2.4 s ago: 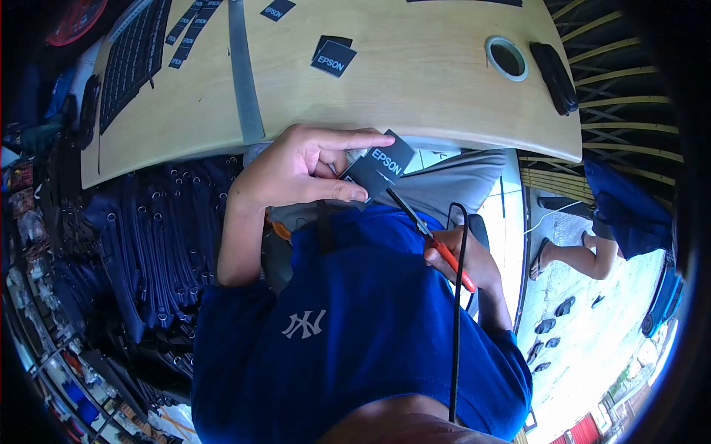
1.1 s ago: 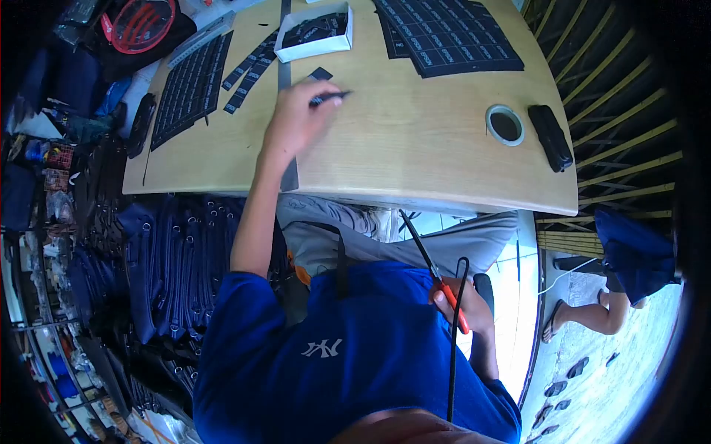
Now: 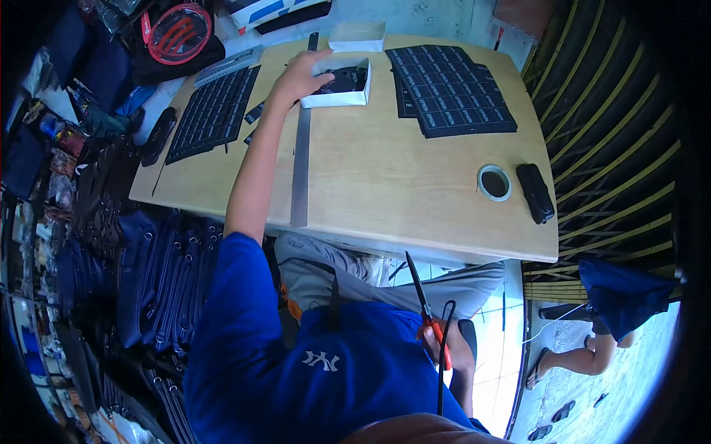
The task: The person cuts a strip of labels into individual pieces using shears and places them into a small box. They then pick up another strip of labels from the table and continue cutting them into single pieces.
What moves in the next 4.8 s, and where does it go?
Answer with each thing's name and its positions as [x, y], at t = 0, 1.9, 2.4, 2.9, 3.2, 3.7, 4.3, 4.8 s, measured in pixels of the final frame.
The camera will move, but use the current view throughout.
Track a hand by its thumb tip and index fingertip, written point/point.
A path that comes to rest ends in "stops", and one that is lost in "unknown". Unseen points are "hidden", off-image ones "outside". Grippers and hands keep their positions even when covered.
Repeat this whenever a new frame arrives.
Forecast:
orange-handled shears: [428, 314] [398, 318] [391, 310] [379, 307] [376, 304] [375, 305] [399, 243] [429, 230]
black EPSON label strip: hidden hidden hidden hidden hidden [247, 110] [363, 233] [366, 275]
black EPSON label strip: [251, 135] [262, 108] [253, 114] [247, 132] [246, 145] [283, 153] stops
left hand: [332, 81]/[333, 54] [260, 120]/[263, 115] [243, 120]/[237, 112] [250, 144]/[227, 117] [243, 154]/[235, 137] [241, 108]/[239, 100] [351, 286]/[368, 260] [330, 296]/[342, 277]
right hand: [421, 329]/[423, 341] [300, 351]/[312, 351] [385, 325]/[386, 329] [371, 325]/[379, 329] [367, 324]/[379, 327] [365, 323]/[379, 325] [393, 263]/[372, 267] [393, 241]/[388, 244]

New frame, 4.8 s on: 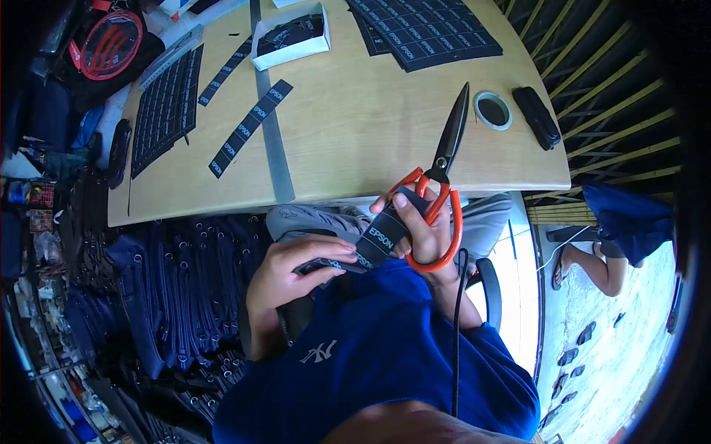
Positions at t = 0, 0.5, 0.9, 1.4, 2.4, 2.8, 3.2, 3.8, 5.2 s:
orange-handled shears: [438, 175] [428, 173] [426, 179] [436, 212] [424, 272] [424, 273] [425, 273] [425, 272] [439, 214]
black EPSON label strip: [375, 241] [344, 272] [340, 281] [344, 265] [333, 275] [337, 276] [337, 275] [337, 272] [402, 228]
left hand: [341, 274]/[349, 250] [360, 261]/[367, 215] [369, 254]/[382, 223] [362, 245]/[373, 207] [349, 270]/[380, 216] [350, 274]/[384, 220] [350, 273]/[384, 218] [349, 269]/[381, 215] [399, 245]/[383, 197]
right hand: [399, 195]/[393, 201] [386, 200]/[381, 203] [389, 204]/[381, 205] [430, 280]/[410, 230] [431, 307]/[420, 284] [423, 299]/[421, 287] [422, 296]/[424, 290] [423, 292]/[431, 297] [407, 252]/[413, 244]

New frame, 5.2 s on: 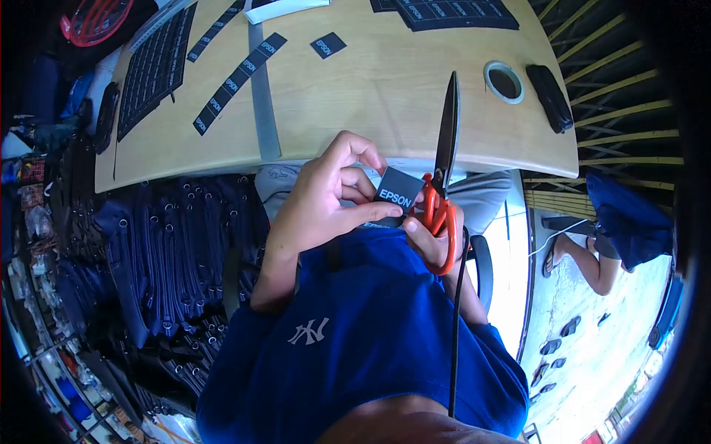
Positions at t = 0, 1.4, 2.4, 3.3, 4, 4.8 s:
orange-handled shears: [439, 183] [429, 250] [423, 250] [419, 249] [421, 235] [424, 190]
black EPSON label strip: [397, 194] [335, 229] [347, 237] [330, 242] [308, 107] [388, 190]
single black EPSON label: hidden hidden hidden [380, 180] [317, 47] [318, 54]
left hand: [392, 213]/[378, 158] [338, 226]/[368, 178] [351, 240]/[389, 194] [347, 226]/[379, 177] [315, 85]/[303, 19] [383, 204]/[386, 150]
right hand: [400, 222]/[408, 213] [445, 297]/[426, 259] [429, 282]/[426, 273] [414, 272]/[433, 275] [418, 265]/[424, 265] [381, 218]/[392, 202]

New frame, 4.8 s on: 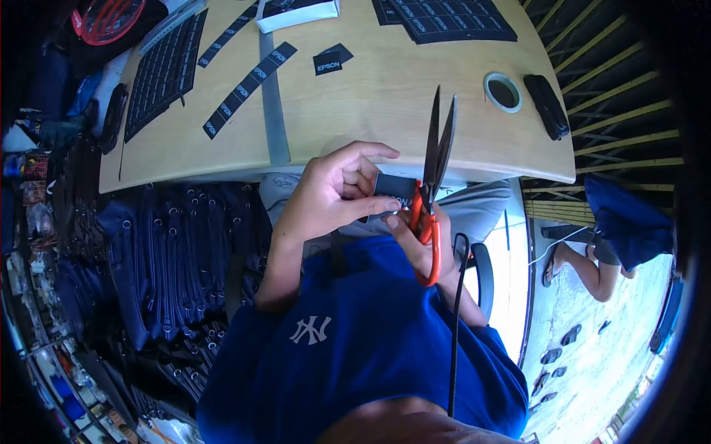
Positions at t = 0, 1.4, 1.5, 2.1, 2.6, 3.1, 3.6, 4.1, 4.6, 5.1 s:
orange-handled shears: [428, 194] [428, 235] [424, 242] [419, 255] [418, 255] [419, 255] [419, 255] [418, 249] [417, 246] [428, 215]
black EPSON label strip: [393, 194] [351, 202] [349, 208] [353, 234] [355, 231] [356, 231] [355, 231] [344, 229] [331, 111] [375, 210]
single black EPSON label: hidden hidden hidden hidden hidden hidden hidden [372, 185] [347, 71] [353, 76]
left hand: [389, 207]/[392, 156] [349, 221]/[361, 168] [345, 223]/[360, 169] [344, 250]/[378, 203] [346, 248]/[379, 200] [347, 248]/[380, 199] [346, 248]/[381, 200] [345, 233]/[370, 181] [336, 119]/[332, 61] [382, 208]/[365, 139]
right hand: [386, 221]/[397, 206] [414, 265]/[422, 244] [419, 280]/[424, 256] [439, 303]/[417, 272] [430, 290]/[416, 275] [427, 286]/[419, 279] [422, 279]/[429, 284] [421, 279]/[424, 272] [421, 287]/[409, 268] [403, 266]/[402, 223]

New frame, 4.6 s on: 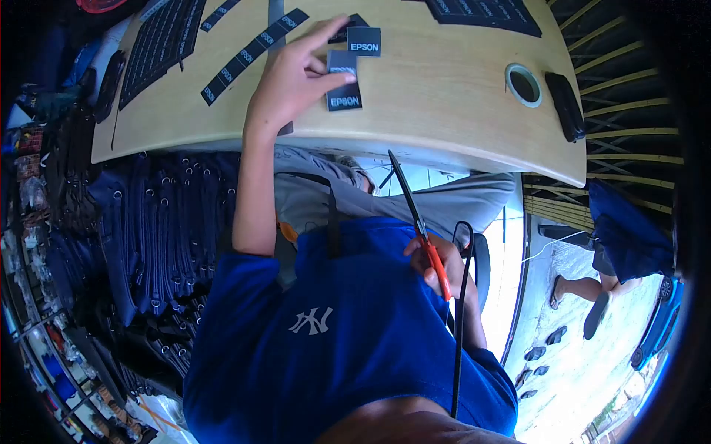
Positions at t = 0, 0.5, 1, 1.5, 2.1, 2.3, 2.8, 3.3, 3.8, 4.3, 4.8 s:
orange-handled shears: [422, 233] [440, 202] [454, 179] [429, 209] [425, 243] [422, 245] [420, 245] [420, 245] [417, 237] stops
black EPSON label strip: [343, 81] [385, 192] [418, 179] [381, 165] [374, 197] [376, 202] [376, 204] [374, 204] [354, 168] hidden hidden
single black EPSON label: hidden hidden hidden hidden hidden hidden hidden hidden [366, 132] [359, 50] [359, 50]
left hand: [348, 90]/[350, 29] [392, 190]/[380, 115] [410, 204]/[396, 141] [370, 195]/[381, 140] [351, 221]/[382, 176] [355, 227]/[390, 181] [357, 233]/[395, 186] [354, 226]/[391, 183] [348, 171]/[369, 117] [352, 53]/[338, 8] [283, 47]/[248, 29]
right hand: [425, 278]/[410, 254] [410, 255]/[410, 208] [411, 203]/[411, 181] [416, 250]/[409, 214] [441, 284]/[418, 261] [440, 285]/[418, 265] [433, 280]/[426, 269] [420, 273]/[431, 273] [414, 264]/[432, 269] [416, 262]/[428, 269] [415, 257]/[426, 264]

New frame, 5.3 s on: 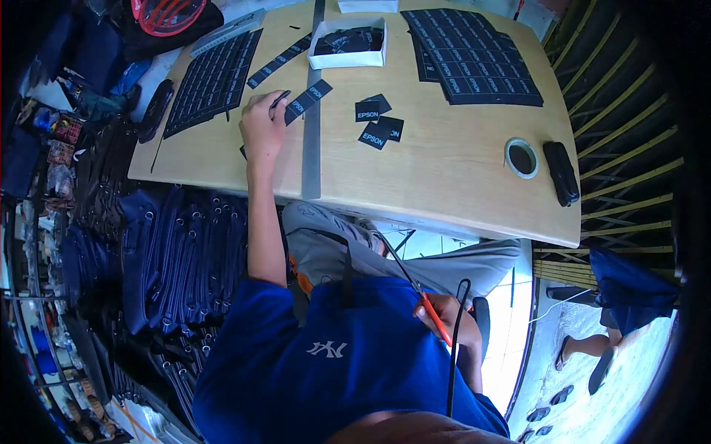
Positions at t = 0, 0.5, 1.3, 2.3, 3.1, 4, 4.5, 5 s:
orange-handled shears: [420, 291] [421, 289] [431, 289] [429, 285] [417, 269] [429, 254] [428, 256] [416, 267]
black EPSON label strip: [289, 112] [287, 119] [287, 119] [287, 119] [314, 113] [405, 270] [376, 272] [349, 256]
single black EPSON label: [367, 111] [370, 118] [359, 71] hidden hidden hidden hidden hidden
left hand: [285, 101]/[283, 93] [385, 128]/[377, 98] [371, 73]/[371, 64] [374, 76]/[377, 66] [322, 123]/[316, 118] [398, 280]/[400, 260] [369, 272]/[372, 261] [358, 249]/[356, 247]
right hand: [413, 311]/[423, 317] [415, 310]/[425, 316] [425, 308]/[435, 313] [422, 306]/[433, 310] [410, 299]/[424, 284] [404, 272]/[419, 268] [398, 275]/[407, 267] [387, 290]/[401, 276]

